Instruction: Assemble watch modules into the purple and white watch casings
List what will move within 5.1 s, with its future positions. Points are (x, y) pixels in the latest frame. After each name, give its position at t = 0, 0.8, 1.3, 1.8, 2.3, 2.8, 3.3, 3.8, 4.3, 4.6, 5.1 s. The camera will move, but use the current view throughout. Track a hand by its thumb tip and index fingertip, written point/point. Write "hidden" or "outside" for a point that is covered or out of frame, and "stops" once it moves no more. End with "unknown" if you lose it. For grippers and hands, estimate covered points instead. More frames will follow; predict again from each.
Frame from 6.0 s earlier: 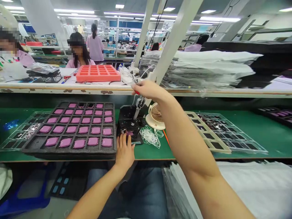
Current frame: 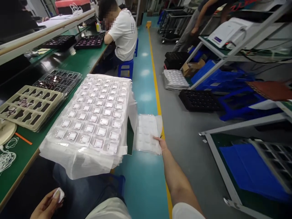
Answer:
purple and white watch back cover: (59, 195) outside outside outside stops
black tweezers: hidden hidden outside (16, 165) outside outside outside outside outside outside outside
left hand: (58, 191)/(59, 189) (19, 217)/(24, 212) outside unknown

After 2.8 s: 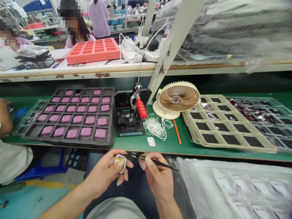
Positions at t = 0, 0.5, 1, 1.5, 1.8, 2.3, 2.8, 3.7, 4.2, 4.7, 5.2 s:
purple watch module with screen: (120, 163) (122, 163) (122, 162) (124, 163) (126, 160) (125, 162) (126, 158) (128, 153) (134, 159) (128, 170) (126, 164)
purple and white watch back cover: (151, 142) (151, 142) (151, 142) (151, 142) (151, 142) (151, 142) (151, 142) (141, 143) (141, 156) (137, 160) (131, 164)
black tweezers: (156, 162) (146, 183) (145, 184) (149, 182) (152, 171) (138, 180) (170, 141) (152, 147) (148, 159) (151, 168) (148, 189)
left hand: (123, 160)/(126, 155) (127, 160)/(129, 158) (125, 161)/(128, 158) (124, 157)/(130, 155) (130, 162)/(132, 151) (130, 167)/(129, 150) (125, 150)/(132, 150) (128, 151)/(131, 147) (134, 164)/(138, 156) (125, 169)/(134, 163) (126, 171)/(126, 155)
right hand: (147, 158)/(147, 158) (132, 172)/(128, 166) (132, 172)/(127, 166) (136, 170)/(133, 166) (142, 162)/(138, 160) (134, 164)/(124, 161) (159, 133)/(158, 132) (145, 144)/(151, 141) (140, 157)/(136, 149) (137, 166)/(139, 163) (132, 173)/(131, 167)

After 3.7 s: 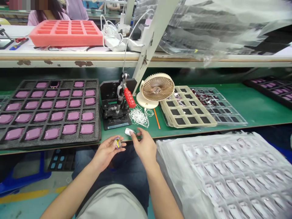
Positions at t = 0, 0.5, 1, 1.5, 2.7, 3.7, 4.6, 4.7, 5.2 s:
purple watch module with screen: (118, 144) (123, 148) (119, 160) (117, 154) (118, 153) (131, 164) (130, 152) (130, 155) (121, 162)
purple and white watch back cover: (129, 132) (130, 144) (128, 148) (123, 153) (120, 152) (136, 167) (134, 152) (134, 155) (124, 163)
black tweezers: (138, 134) (136, 146) (140, 153) (139, 172) (130, 170) (203, 107) (165, 142) (153, 151) (141, 154)
small watch side button: hidden hidden hidden hidden hidden hidden (153, 147) (143, 161) (130, 165)
left hand: (118, 142)/(120, 137) (124, 153)/(127, 145) (117, 159)/(124, 152) (118, 161)/(116, 146) (116, 151)/(115, 146) (131, 160)/(132, 161) (130, 153)/(129, 148) (130, 158)/(128, 151) (122, 164)/(121, 161)
right hand: (133, 133)/(137, 129) (129, 145)/(125, 138) (127, 154)/(128, 151) (123, 161)/(122, 156) (122, 159)/(123, 149) (196, 109)/(195, 111) (159, 143)/(156, 144) (145, 157)/(144, 161) (132, 159)/(132, 164)

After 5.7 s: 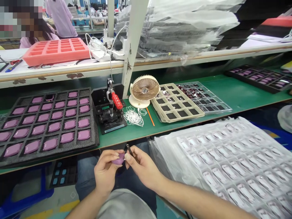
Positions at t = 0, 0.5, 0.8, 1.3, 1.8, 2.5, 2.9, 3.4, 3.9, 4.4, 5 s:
purple watch casing: hidden hidden hidden (111, 118) (112, 121) (95, 126) (57, 97) (61, 96) stops
purple watch module with screen: (119, 159) (118, 157) (119, 143) (116, 131) (111, 133) hidden hidden (108, 119) hidden hidden hidden
purple watch module with screen: (49, 97) (49, 97) (49, 97) (49, 97) (49, 97) (49, 97) (49, 97) (49, 97) (49, 97) (47, 97) (62, 121)
purple and white watch back cover: (119, 159) (118, 157) (119, 143) (116, 131) (111, 133) hidden hidden (108, 119) hidden hidden hidden
black tweezers: (130, 152) (130, 152) (143, 109) (144, 89) hidden hidden hidden (96, 40) (124, 101) (136, 126) (126, 133)
red-handled press lever: (117, 102) (117, 102) (117, 102) (117, 102) (117, 102) (117, 102) (117, 102) (103, 66) (117, 89) (117, 101) (117, 101)
left hand: (120, 161)/(117, 159) (119, 157)/(118, 154) (118, 143)/(120, 139) (115, 133)/(118, 129) (110, 139)/(112, 130) (118, 123)/(115, 117) (118, 126)/(117, 118) (114, 134)/(117, 123) (48, 105)/(51, 104) (53, 90)/(50, 89) (56, 122)/(60, 111)
right hand: (125, 153)/(128, 159) (122, 151)/(125, 154) (128, 109)/(129, 93) (128, 89)/(121, 83) (113, 120)/(111, 118) (93, 131)/(89, 122) (51, 100)/(54, 95) (89, 47)/(101, 53) (112, 92)/(111, 81) (142, 118)/(130, 122) (118, 131)/(112, 136)

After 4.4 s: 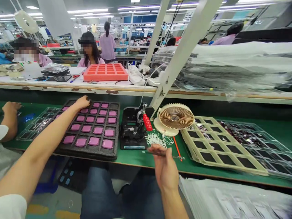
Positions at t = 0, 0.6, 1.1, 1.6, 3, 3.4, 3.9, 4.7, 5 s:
purple watch module with screen: (87, 102) (98, 127) (120, 155) (123, 160) (127, 169) (126, 169) (128, 173) (136, 179) (136, 181)
black tweezers: (164, 155) (152, 158) (137, 176) (139, 174) (153, 188) (150, 192) (152, 194) (181, 150) (182, 145)
left hand: (93, 98)/(91, 97) (96, 126)/(99, 118) (121, 161)/(118, 148) (122, 165)/(121, 152) (132, 167)/(129, 160) (130, 168)/(128, 160) (132, 170)/(133, 162) (141, 176)/(141, 174) (139, 178)/(140, 176)
right hand: (173, 148)/(157, 148) (145, 152)/(136, 155) (128, 162)/(125, 156) (126, 166)/(126, 159) (138, 178)/(137, 175) (135, 180)/(133, 175) (136, 180)/(136, 175) (170, 141)/(167, 145) (175, 140)/(171, 145)

